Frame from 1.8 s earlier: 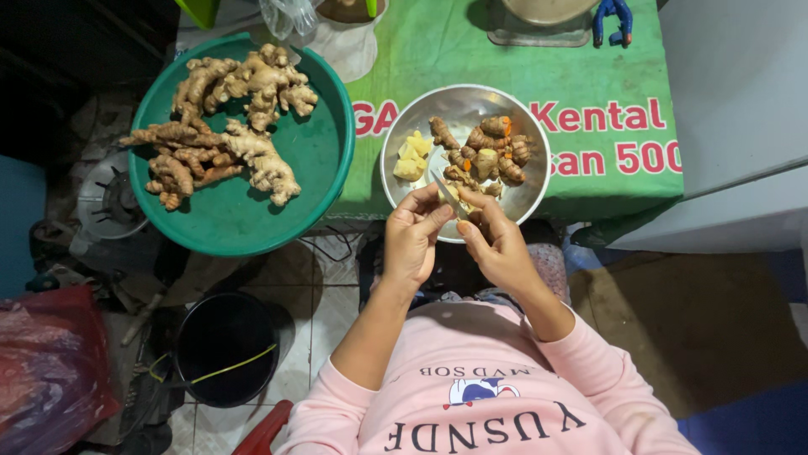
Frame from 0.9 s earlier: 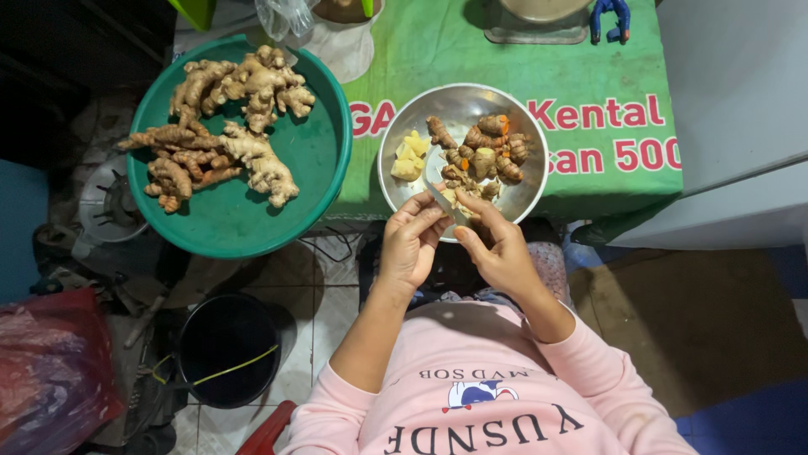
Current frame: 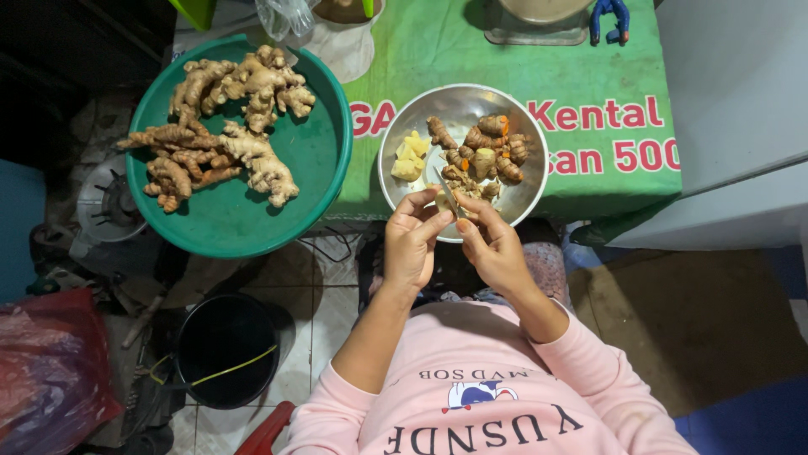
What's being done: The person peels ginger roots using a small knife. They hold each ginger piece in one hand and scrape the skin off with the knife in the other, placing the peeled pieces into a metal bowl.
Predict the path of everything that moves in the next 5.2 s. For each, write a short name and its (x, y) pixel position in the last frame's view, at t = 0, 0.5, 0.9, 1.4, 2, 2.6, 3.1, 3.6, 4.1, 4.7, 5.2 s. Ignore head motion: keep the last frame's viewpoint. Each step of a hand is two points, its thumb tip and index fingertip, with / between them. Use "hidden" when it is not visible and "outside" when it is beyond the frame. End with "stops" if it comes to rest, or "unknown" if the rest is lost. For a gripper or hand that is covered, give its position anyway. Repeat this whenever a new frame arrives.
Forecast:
small metal knife: (460, 215) (480, 240) (462, 220) (481, 225) (470, 227) (456, 217) (458, 212) (462, 217) (458, 212) (465, 220) (459, 213)
left hand: (447, 216)/(437, 193) (437, 207)/(442, 184) (441, 209)/(443, 185) (443, 205)/(448, 189) (437, 203)/(437, 189) (440, 207)/(436, 192) (447, 210)/(440, 195) stops
right hand: (461, 224)/(456, 196) (472, 223)/(460, 193) (460, 229)/(458, 194) (487, 205)/(466, 193) (469, 217)/(462, 189) (456, 230)/(453, 195) (457, 222)/(457, 196) (467, 222)/(462, 202) (455, 227)/(456, 196) (466, 228)/(459, 193) (462, 225)/(458, 198)

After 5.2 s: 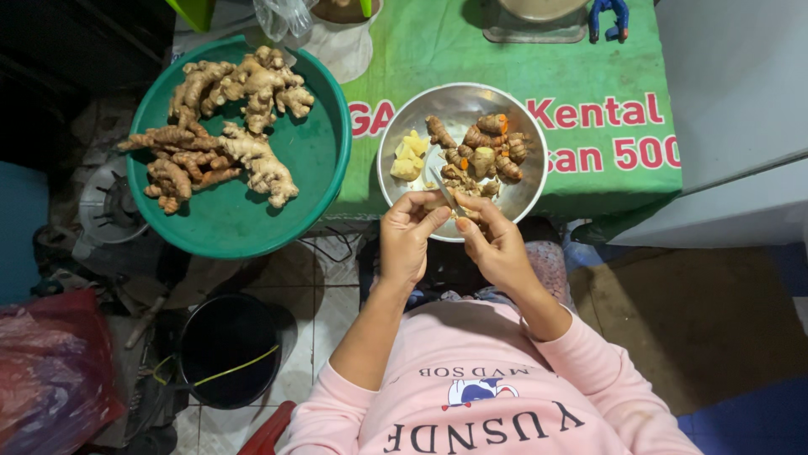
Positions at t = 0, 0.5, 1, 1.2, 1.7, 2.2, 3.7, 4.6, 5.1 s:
small metal knife: (457, 212) (488, 224) (489, 215) (480, 239) (463, 216) (480, 223) (490, 221) (513, 207) (531, 220)
small peeled yellow ginger piece: (439, 200) (435, 199) (441, 196) (444, 198) (441, 200) (436, 195) (420, 195) (406, 168) (407, 166)
left hand: (446, 213)/(438, 199) (439, 207)/(431, 182) (444, 211)/(438, 185) (448, 213)/(440, 187) (452, 218)/(446, 199) (424, 196)/(432, 174) (415, 202)/(409, 182) (418, 195)/(421, 185) (446, 201)/(449, 187)
right hand: (460, 225)/(456, 197) (494, 192)/(473, 196) (499, 198)/(477, 194) (474, 222)/(462, 191) (464, 228)/(460, 194) (486, 203)/(472, 193) (497, 195)/(475, 191) (499, 208)/(494, 195) (514, 203)/(517, 184)

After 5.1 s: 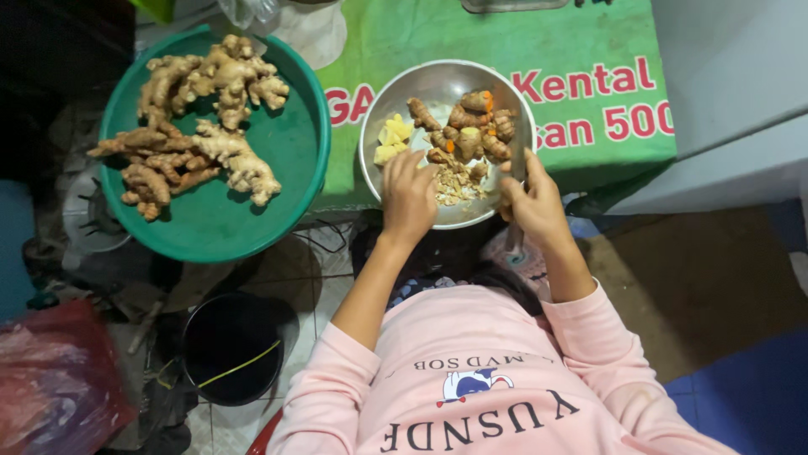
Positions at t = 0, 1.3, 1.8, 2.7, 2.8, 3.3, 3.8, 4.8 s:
small metal knife: (521, 196) (523, 182) (483, 190) (461, 145) (454, 142) (445, 135) (454, 130) (455, 138)
stubby partly peeled ginger piece: (468, 143) (468, 143) (436, 163) (442, 156) stops
left hand: (432, 182)/(434, 167) (481, 172)/(480, 162) (427, 162)/(428, 157) (422, 161)/(418, 165) (423, 159)/(416, 161) (422, 160)/(419, 157) (416, 174)/(425, 147) (448, 163)/(416, 124)
right hand: (502, 179)/(505, 159) (510, 169)/(504, 165) (473, 230)/(482, 203) (468, 179)/(462, 135) (458, 171)/(456, 138) (449, 166)/(452, 142) (452, 178)/(454, 146) (460, 171)/(478, 130)

